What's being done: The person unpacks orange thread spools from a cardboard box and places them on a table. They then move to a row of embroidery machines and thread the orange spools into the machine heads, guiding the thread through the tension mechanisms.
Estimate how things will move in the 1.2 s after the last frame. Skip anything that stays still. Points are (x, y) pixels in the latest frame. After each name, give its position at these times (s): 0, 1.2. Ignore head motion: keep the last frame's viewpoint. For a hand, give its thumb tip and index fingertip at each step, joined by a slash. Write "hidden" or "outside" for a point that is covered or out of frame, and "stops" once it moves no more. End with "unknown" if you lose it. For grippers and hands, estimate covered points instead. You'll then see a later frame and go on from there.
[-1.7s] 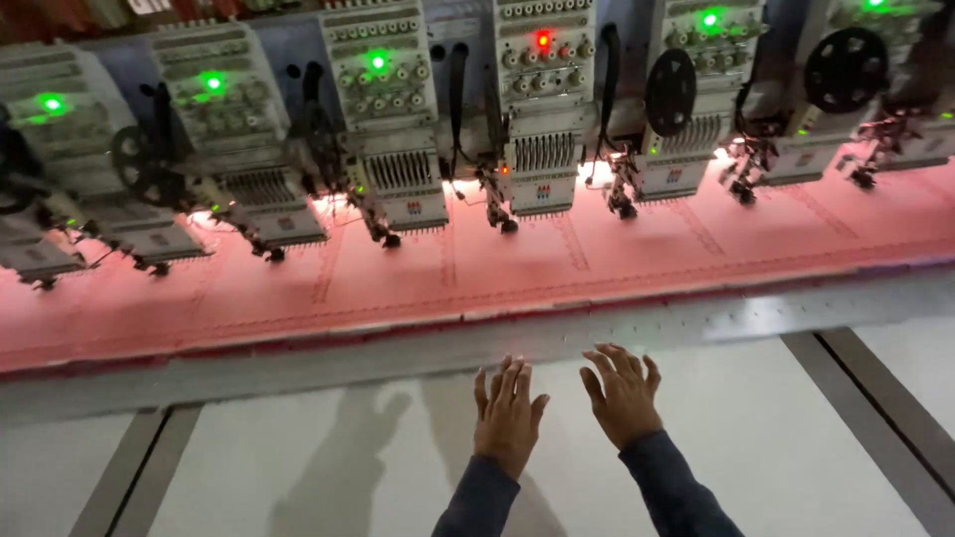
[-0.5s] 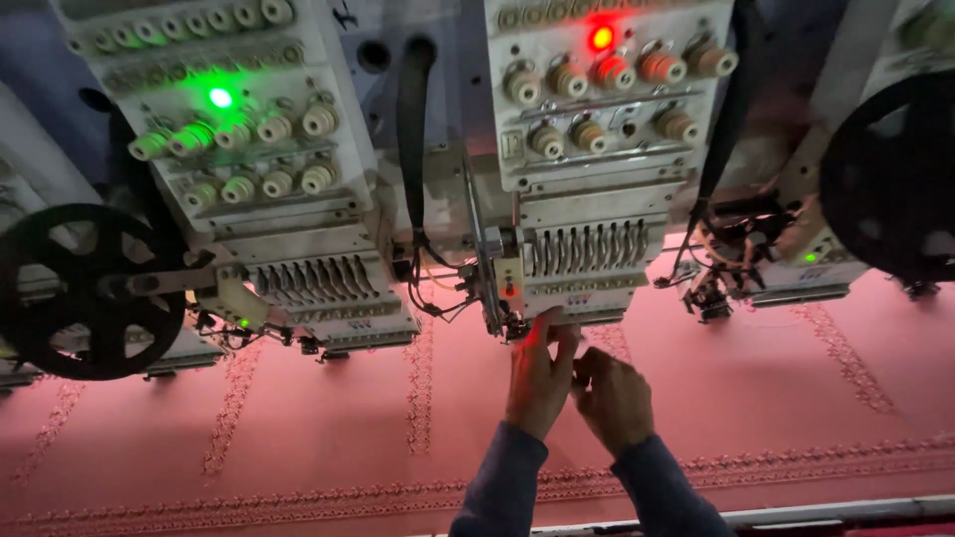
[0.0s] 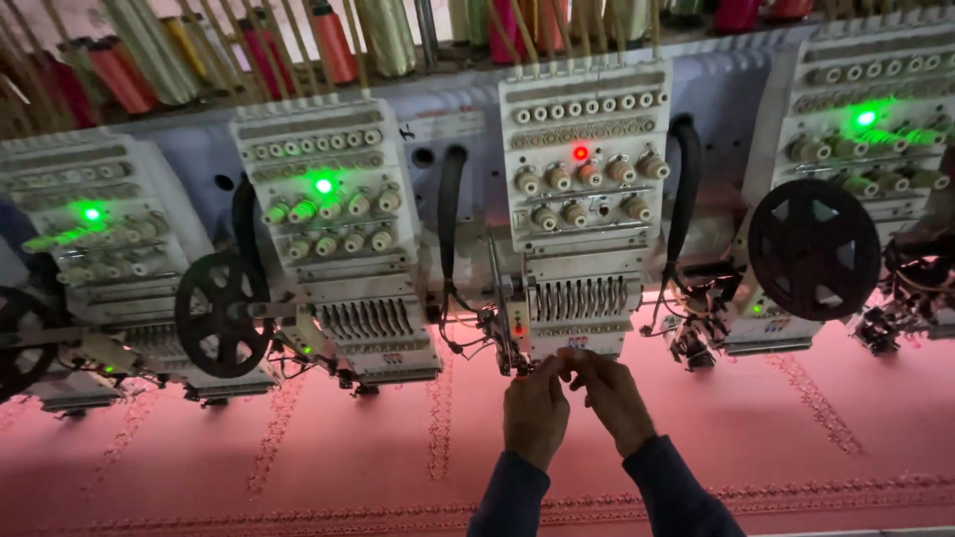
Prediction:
thin embroidery thread: (564, 362) (569, 343)
right hand: (571, 356)/(554, 363) (588, 339)/(578, 326)

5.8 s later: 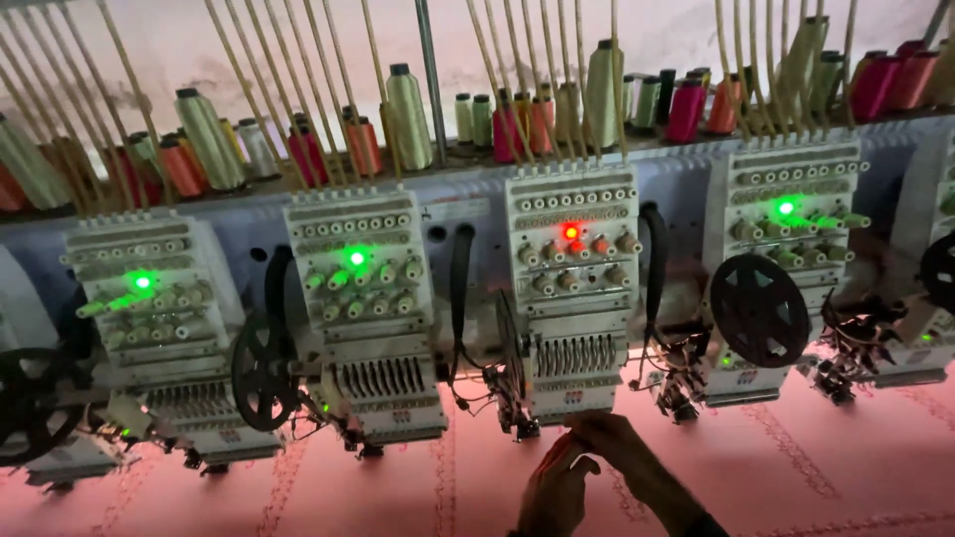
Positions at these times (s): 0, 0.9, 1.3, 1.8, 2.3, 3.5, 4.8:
thin embroidery thread: (573, 431) (549, 407) (552, 411) (559, 408) (570, 399) (570, 402) (549, 424)
left hand: (559, 485)/(578, 482) (569, 417)/(566, 424) (552, 413)/(553, 433) (543, 416)/(546, 440) (557, 413)/(565, 410) (556, 416)/(566, 411) (550, 422)/(554, 437)
right hand: (575, 426)/(565, 429) (563, 427)/(556, 404) (570, 412)/(564, 405) (575, 390)/(573, 387) (577, 394)/(577, 390) (576, 398)/(577, 394) (557, 438)/(550, 417)

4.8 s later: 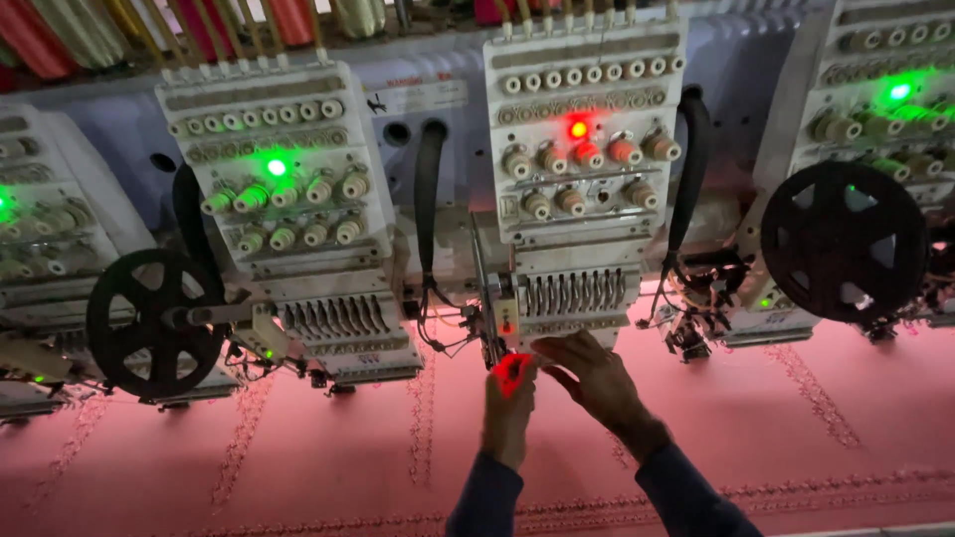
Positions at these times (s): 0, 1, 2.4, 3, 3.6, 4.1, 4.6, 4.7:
thin embroidery thread: (531, 355) (549, 362) (550, 364) (553, 363) (539, 397) (562, 416) stops
left hand: (533, 354)/(536, 370) (545, 364)/(544, 369) (553, 369)/(549, 367) (555, 385)/(559, 388) (536, 403)/(527, 396) (555, 436)/(571, 428) (535, 418)/(554, 428) (539, 422)/(544, 424)
right hand: (540, 369)/(533, 347) (567, 359)/(568, 357) (554, 362)/(559, 363) (573, 365)/(567, 357) (549, 397)/(549, 389) (566, 392)/(550, 389) (578, 410)/(563, 414) (576, 414)/(558, 421)

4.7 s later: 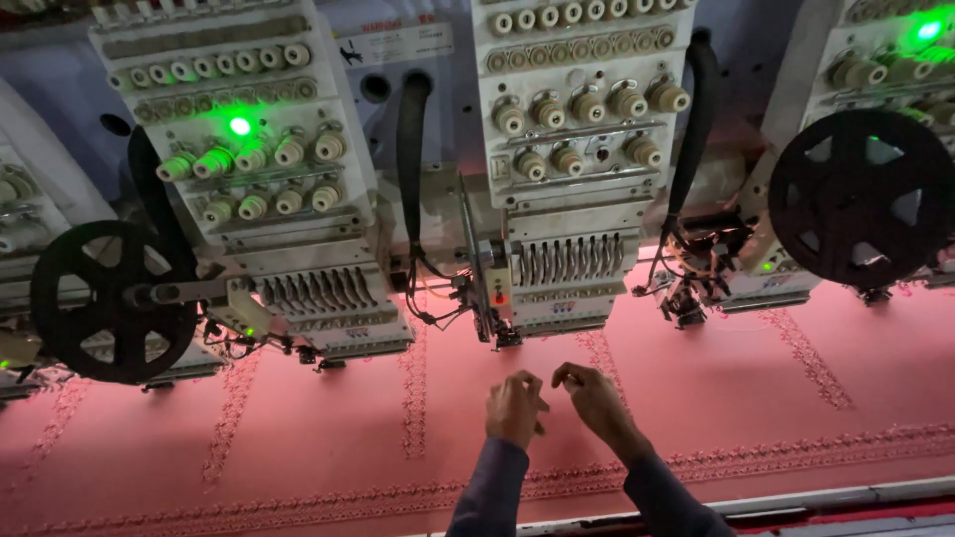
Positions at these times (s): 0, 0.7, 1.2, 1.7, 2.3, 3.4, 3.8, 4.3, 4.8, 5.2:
thin embroidery thread: (557, 382) (540, 380) (531, 362) (545, 352) (545, 352) (541, 348) stops
left hand: (532, 394)/(537, 395) (540, 376)/(537, 379) (515, 358)/(519, 380) (533, 370)/(538, 347) (535, 367)/(540, 348) (527, 369)/(530, 352) (527, 370)/(531, 353) (531, 362)/(532, 348) stops
right hand: (569, 385)/(551, 392) (541, 382)/(542, 368) (540, 366)/(543, 358) (553, 357)/(555, 350) (547, 351)/(553, 348) (544, 350)/(548, 341) stops

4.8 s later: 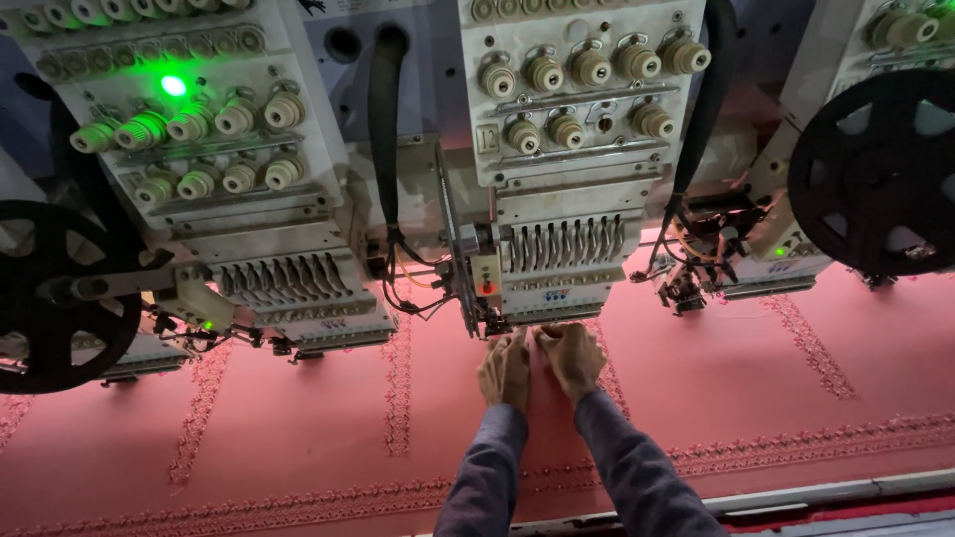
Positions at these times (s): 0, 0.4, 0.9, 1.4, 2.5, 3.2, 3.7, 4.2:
thin embroidery thread: (533, 331) (532, 331) (531, 335) (521, 339) (503, 410) outside hidden hidden
left hand: (525, 345)/(524, 332) (529, 345)/(528, 337) (527, 333)/(520, 333) (518, 349)/(522, 344) (492, 409)/(488, 425) outside outside outside
right hand: (533, 332)/(541, 328) (533, 331)/(539, 326) (548, 338)/(539, 334) (536, 343)/(532, 339) (505, 417)/(501, 440) outside outside outside

